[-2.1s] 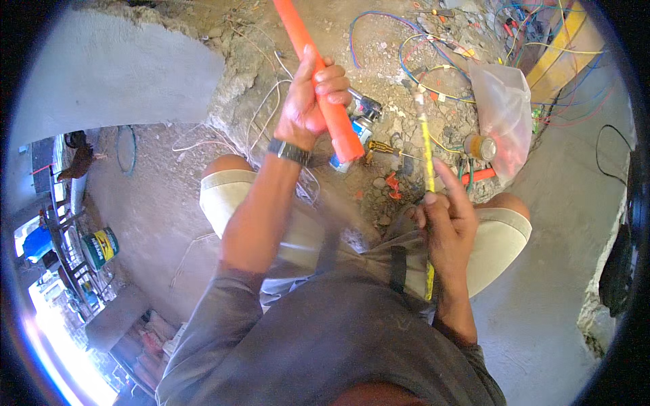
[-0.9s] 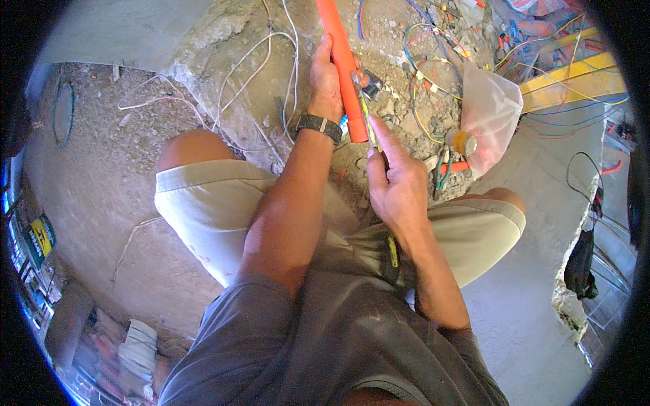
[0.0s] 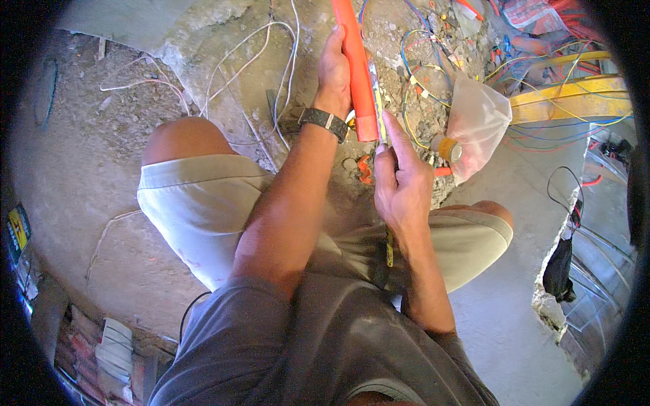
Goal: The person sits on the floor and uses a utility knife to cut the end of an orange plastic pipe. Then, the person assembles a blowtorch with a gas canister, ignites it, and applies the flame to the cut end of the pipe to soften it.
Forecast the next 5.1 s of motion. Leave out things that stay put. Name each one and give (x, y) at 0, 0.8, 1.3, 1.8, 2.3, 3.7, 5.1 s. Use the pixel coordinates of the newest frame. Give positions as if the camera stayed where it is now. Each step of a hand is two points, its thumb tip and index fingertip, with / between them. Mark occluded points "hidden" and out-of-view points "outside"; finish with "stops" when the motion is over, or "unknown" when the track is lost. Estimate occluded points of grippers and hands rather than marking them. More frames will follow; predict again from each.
bent orange plastic pipe: (353, 51) (364, 46) (368, 45) (368, 51) (368, 50) (376, 54) (375, 49)
yellow hacksaw blade: (383, 140) (399, 135) (400, 125) (393, 128) (392, 129) (400, 137) (404, 129)
left hand: (335, 28)/(358, 40) (345, 16)/(364, 31) (348, 18)/(372, 35) (353, 26)/(371, 44) (351, 27)/(369, 45) (362, 29)/(379, 47) (357, 27)/(377, 42)
right hand: (383, 149)/(389, 112) (399, 153)/(409, 113) (401, 148)/(410, 109) (394, 171)/(403, 125) (397, 181)/(400, 138) (385, 193)/(391, 150) (398, 178)/(415, 135)

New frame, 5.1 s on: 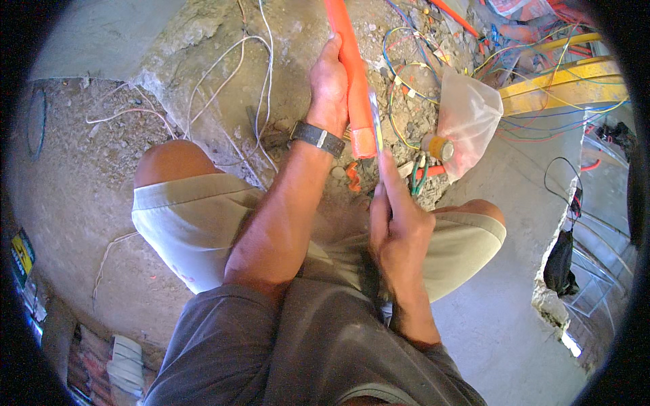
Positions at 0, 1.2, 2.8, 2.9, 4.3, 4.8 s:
yellow hacksaw blade: (380, 142) (372, 126) (397, 170) (398, 168) (386, 134) (386, 138)
left hand: (330, 34)/(352, 47) (339, 44)/(355, 57) stops
right hand: (378, 193)/(391, 148) (377, 182)/(385, 136) (390, 187)/(400, 153) (392, 186)/(404, 152) (384, 192)/(396, 145) (382, 190)/(392, 145)

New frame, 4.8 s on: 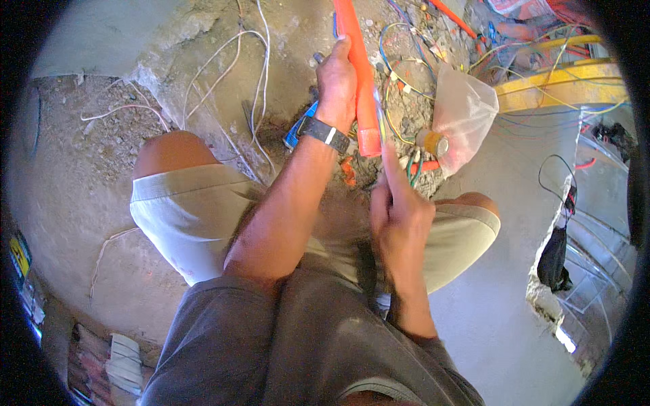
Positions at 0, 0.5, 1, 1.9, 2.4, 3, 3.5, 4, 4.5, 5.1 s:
bent orange plastic pipe: (357, 57) (357, 57) (360, 60) (361, 61) (366, 62) (364, 52) (354, 55) (353, 53) (354, 53) (340, 27)
yellow hacksaw blade: (383, 134) (380, 137) (381, 129) (383, 139) (383, 130) (382, 173) (381, 180) (384, 173) (380, 150) hidden
left hand: (340, 37)/(355, 51) (339, 39)/(355, 54) (346, 42)/(360, 53) (347, 43)/(360, 53) (353, 40)/(366, 52) (344, 29)/(358, 45) (338, 30)/(352, 47) (338, 31)/(351, 49) (337, 34)/(354, 51) (328, 40)/(342, 49)
right hand: (378, 186)/(388, 141) (380, 186)/(388, 143) (384, 184)/(387, 141) (387, 183)/(387, 147) (386, 186)/(394, 143) (386, 194)/(391, 163) (383, 200)/(390, 166) (385, 197)/(391, 163) (382, 195)/(388, 155) (370, 189)/(380, 146)

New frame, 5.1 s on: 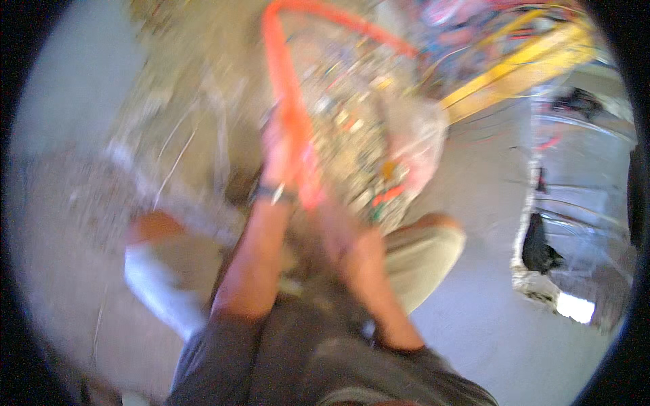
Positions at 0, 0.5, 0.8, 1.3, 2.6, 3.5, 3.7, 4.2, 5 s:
bent orange plastic pipe: (284, 86) (272, 67) (276, 67) (275, 58) (284, 62) (307, 87) (305, 93) (311, 96) (318, 101)
yellow hacksaw blade: hidden hidden hidden hidden hidden (332, 179) (336, 200) (333, 169) (342, 200)
left hand: (275, 102)/(290, 106) (272, 96)/(285, 106) (273, 94)/(285, 104) (277, 90)/(289, 93) (277, 95)/(289, 105) (295, 87)/(309, 100) (295, 87)/(309, 101) (298, 88)/(312, 95) (305, 87)/(317, 96)
right hand: (329, 233)/(329, 195) (313, 193)/(312, 185) (315, 188)/(315, 180) (316, 193)/(315, 184) (310, 214)/(313, 202) (339, 228)/(342, 189) (341, 238)/(343, 205) (343, 218)/(342, 183) (345, 238)/(349, 202)

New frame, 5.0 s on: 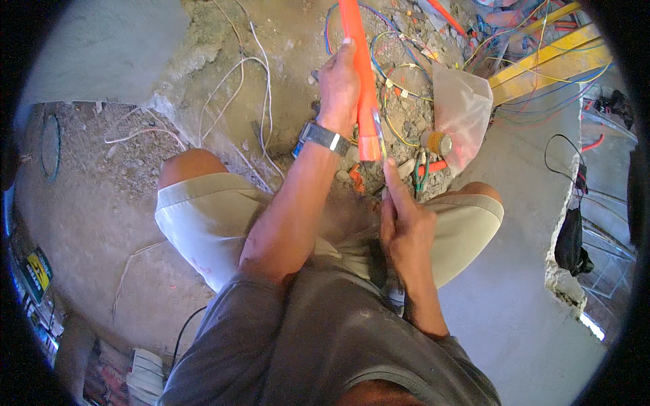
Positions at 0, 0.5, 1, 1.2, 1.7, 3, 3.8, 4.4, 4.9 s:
bent orange plastic pipe: (361, 56) (355, 58) (361, 57) (352, 59) (361, 61) (358, 65) (357, 64) (352, 62) (320, 26)
yellow hacksaw blade: (383, 150) (378, 130) (381, 136) (377, 125) (377, 121) (384, 140) (383, 132) (410, 190) (541, 257)
left hand: (347, 41)/(360, 52) (344, 43)/(360, 57) (346, 42)/(361, 58) (337, 45)/(353, 57) (345, 41)/(359, 53) (345, 46)/(359, 59) (343, 41)/(358, 52) (337, 45)/(354, 59) (312, 69)/(323, 79)
right hand: (385, 192)/(391, 151) (382, 183)/(387, 140) (385, 186)/(389, 148) (384, 174)/(384, 138) (383, 178)/(388, 136) (385, 194)/(391, 150) (387, 178)/(390, 139) (405, 218)/(414, 181) (525, 258)/(530, 246)

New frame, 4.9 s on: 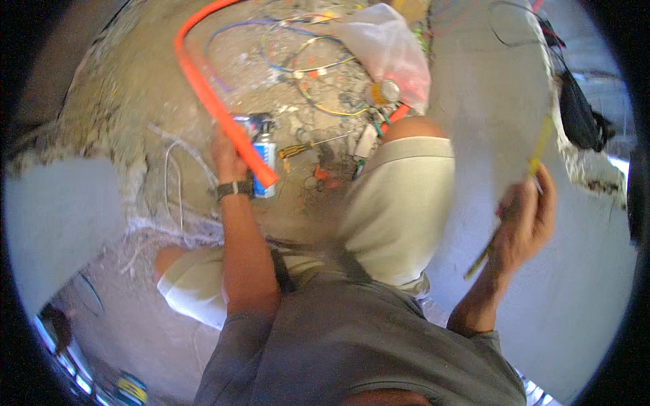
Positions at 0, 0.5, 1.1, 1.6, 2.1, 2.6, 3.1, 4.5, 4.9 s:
bent orange plastic pipe: (198, 83) (260, 86) stops
yellow hacksaw blade: (520, 193) (424, 154) (408, 154) stops
blowtorch with blue gas canister: (264, 157) (264, 157) (264, 157) (264, 157) (264, 157) (264, 157) (264, 157) (278, 148) (264, 130)
left hand: (221, 118)/(236, 118) (172, 154)/(169, 148) (155, 314)/(168, 306) (83, 205)/(112, 149) (183, 115)/(215, 87) (360, 119)/(349, 109) (416, 173)/(396, 148) (292, 156)/(276, 120) (279, 137)/(248, 77)
right hand: (519, 182)/(521, 163) (420, 167)/(420, 164) (370, 128)/(369, 124) (330, 166)/(329, 161) (349, 146)/(348, 145) (356, 148)/(355, 148) (339, 157)/(338, 155) (359, 176)/(367, 169) (353, 172)/(359, 164)

